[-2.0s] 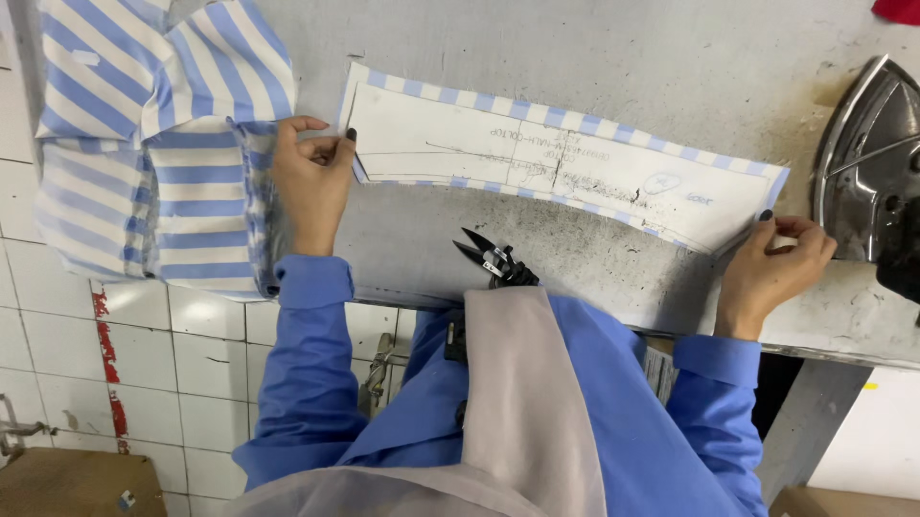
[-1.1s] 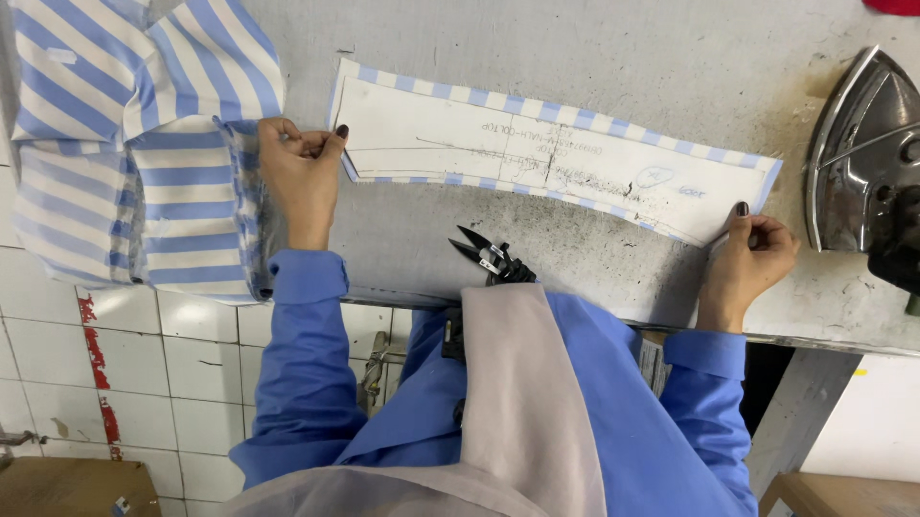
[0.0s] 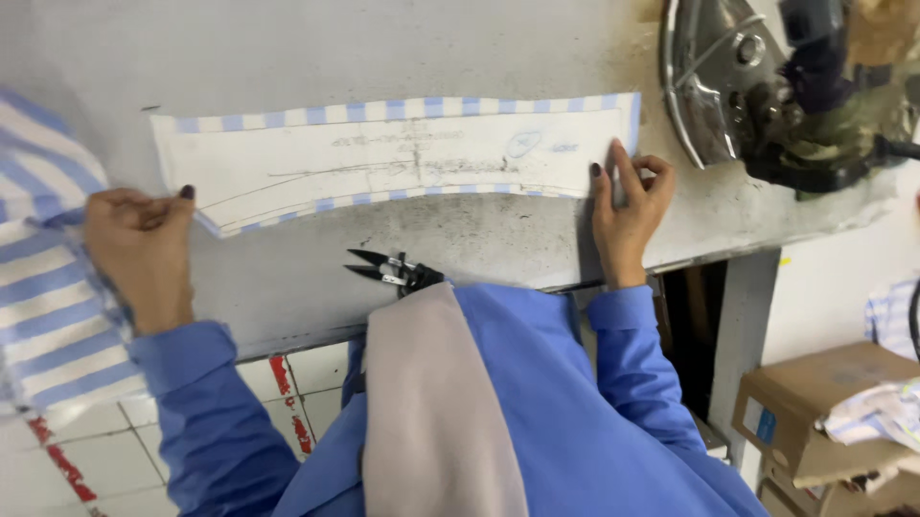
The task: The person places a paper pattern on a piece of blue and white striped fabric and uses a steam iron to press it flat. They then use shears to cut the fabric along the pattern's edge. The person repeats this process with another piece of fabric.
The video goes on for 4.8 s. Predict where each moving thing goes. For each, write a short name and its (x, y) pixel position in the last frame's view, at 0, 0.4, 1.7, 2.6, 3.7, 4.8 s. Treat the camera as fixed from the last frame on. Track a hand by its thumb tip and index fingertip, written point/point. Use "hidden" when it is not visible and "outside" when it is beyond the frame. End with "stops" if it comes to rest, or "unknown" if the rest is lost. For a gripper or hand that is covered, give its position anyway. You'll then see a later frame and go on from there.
left hand: (185, 201)/(147, 204) (182, 194)/(148, 201) (140, 138)/(140, 145) (155, 153)/(145, 158) (166, 149)/(163, 135) (167, 157)/(135, 155)
right hand: (602, 168)/(614, 142) (604, 172)/(609, 144) (635, 175)/(647, 145) (588, 167)/(607, 126) (641, 178)/(649, 137) (581, 155)/(594, 132)

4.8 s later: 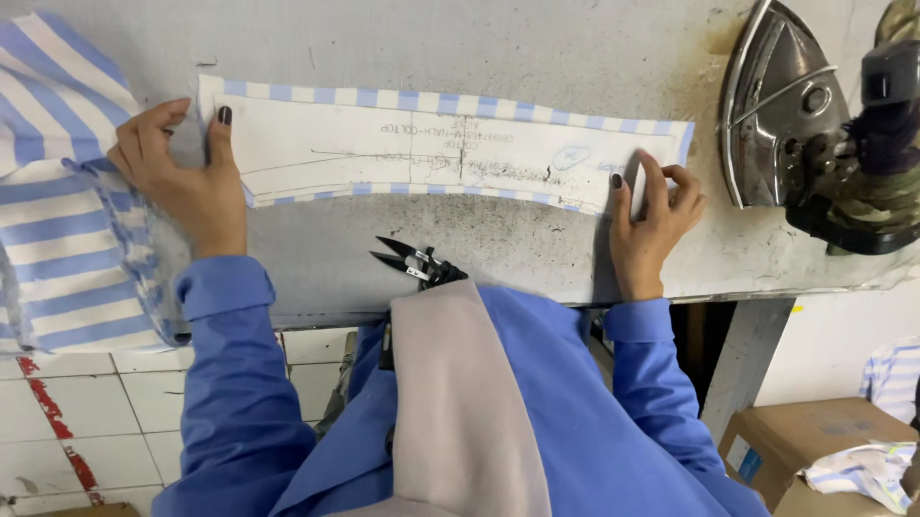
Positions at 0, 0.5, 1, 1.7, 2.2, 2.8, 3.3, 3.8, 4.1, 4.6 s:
steam iron: (819, 129) (819, 129) (805, 138) (424, 131) (646, 192) (817, 152) (802, 153) stops
small black thread snips: (420, 264) (420, 264) (420, 264) (420, 264) (420, 264) (420, 264) (420, 264) (420, 264) (413, 272) (570, 272)
left hand: (216, 116)/(187, 109) (206, 121)/(183, 110) (192, 168)/(177, 157) (218, 162)/(174, 164) (222, 157)/(179, 163) (245, 156)/(196, 163) (262, 161)/(193, 157) (252, 159)/(189, 155) (268, 161)/(192, 151) (458, 224)/(466, 200)
right hand: (629, 177)/(646, 155) (636, 174)/(653, 144) (843, 124)/(844, 149) (370, 144)/(391, 90) (630, 215)/(651, 170) (765, 161)/(798, 116) (614, 224)/(626, 193) (569, 242)/(571, 211) (414, 294)/(413, 252) (562, 282)/(567, 253)

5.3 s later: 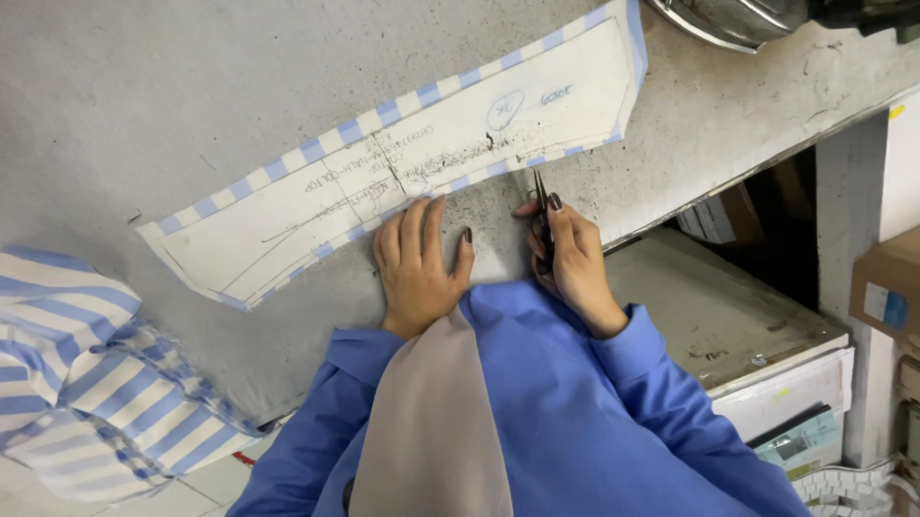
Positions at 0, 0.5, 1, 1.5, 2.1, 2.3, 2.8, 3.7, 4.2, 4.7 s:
small black thread snips: (545, 223) (539, 223) (530, 218) (528, 218) (551, 226) (556, 231) (389, 288) (369, 281) (362, 281) (360, 280)
left hand: (463, 233)/(443, 202) (506, 215)/(499, 173) (512, 209)/(513, 164) (512, 207)/(513, 164) (505, 212)/(509, 179) (509, 237)/(517, 214) (310, 310)/(291, 280) (309, 305)/(292, 267) (308, 304)/(289, 266) (311, 305)/(297, 270)
right hand: (558, 203)/(523, 215) (548, 196)/(528, 235) (539, 189)/(528, 232) (535, 187)/(526, 231) (560, 200)/(539, 239) (571, 212)/(540, 245) (378, 281)/(371, 314) (351, 275)/(353, 311) stops

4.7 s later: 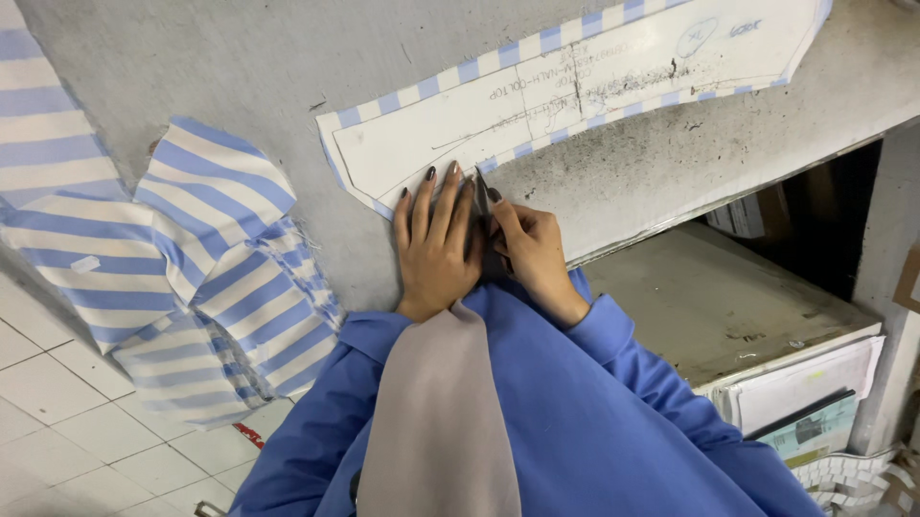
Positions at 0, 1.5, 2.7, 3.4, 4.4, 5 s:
steam iron: outside outside (814, 93) (854, 64) (722, 123) (788, 89)
small black thread snips: (490, 213) (526, 237) stops
left hand: (477, 219)/(473, 181) (639, 106)/(626, 94) (597, 144)/(582, 121) (577, 123)/(569, 120) (554, 164)/(538, 150) (535, 143)/(521, 131)
right hand: (498, 199)/(489, 236) outside (732, 145)/(768, 107) (812, 89)/(836, 53) (666, 181)/(703, 132) (747, 138)/(781, 97)

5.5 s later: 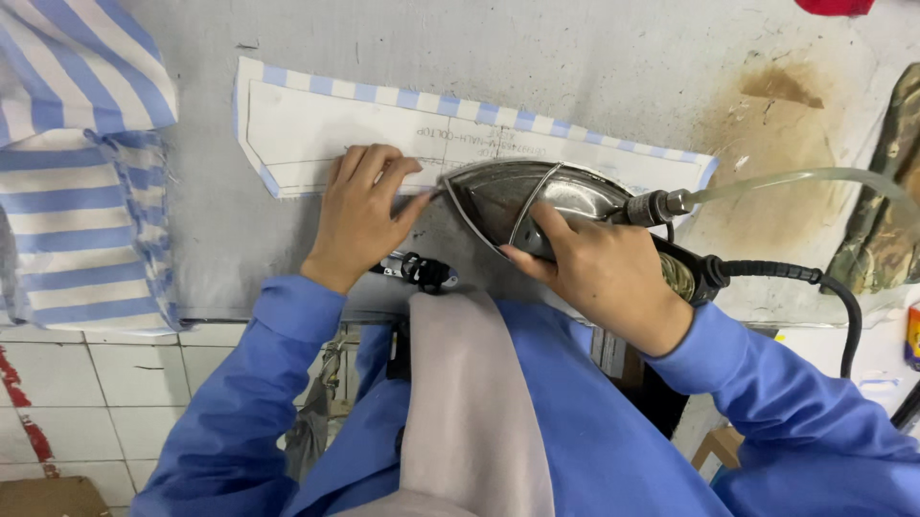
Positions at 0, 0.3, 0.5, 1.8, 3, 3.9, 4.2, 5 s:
steam iron: (561, 221) (572, 221) (605, 224) (581, 222) (571, 209) (458, 174) (470, 175) (692, 219)
left hand: (424, 186)/(420, 170) (420, 178)/(415, 183) (419, 177)/(410, 166) (395, 168)/(389, 159) (383, 173)/(360, 150) (267, 155)/(269, 145) (251, 158)/(264, 138) (400, 177)/(346, 92)
right hand: (510, 253)/(540, 221) (531, 252)/(568, 228) (572, 246)/(610, 228) (540, 261)/(575, 237) (524, 233)/(565, 202) (378, 210)/(432, 180) (395, 206)/(441, 173) (684, 234)/(714, 233)

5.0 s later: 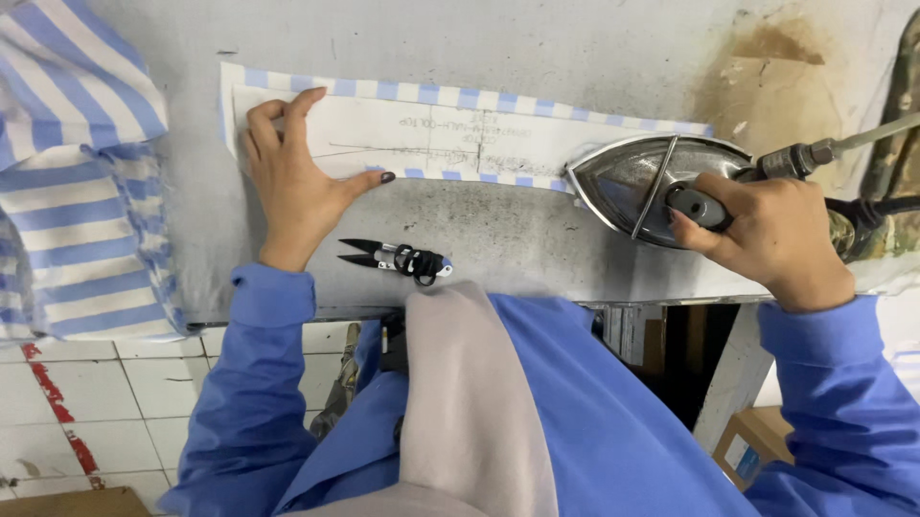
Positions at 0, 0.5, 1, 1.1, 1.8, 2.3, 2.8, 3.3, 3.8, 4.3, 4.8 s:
white paper collar pattern: (474, 144) (474, 144) (475, 139) (474, 137) (591, 33) (431, 267) (474, 275) (492, 285) (544, 325) stops
steam iron: (687, 195) (812, 125) stops
blue and white striped fabric piece with sticker: (65, 86) (65, 86) (65, 86) (65, 86) (65, 86) (65, 86) (26, 83) (95, 56) (241, 65) (536, 190) (468, 190)
left hand: (382, 175)/(320, 95) (299, 188)/(291, 160) (300, 202)/(268, 166) (302, 203)/(274, 165) (301, 201)/(275, 168) (213, 210)/(187, 179) outside (93, 31)/(44, 8) (355, 332)/(411, 292) (345, 323)/(378, 319) (313, 204)/(283, 167)

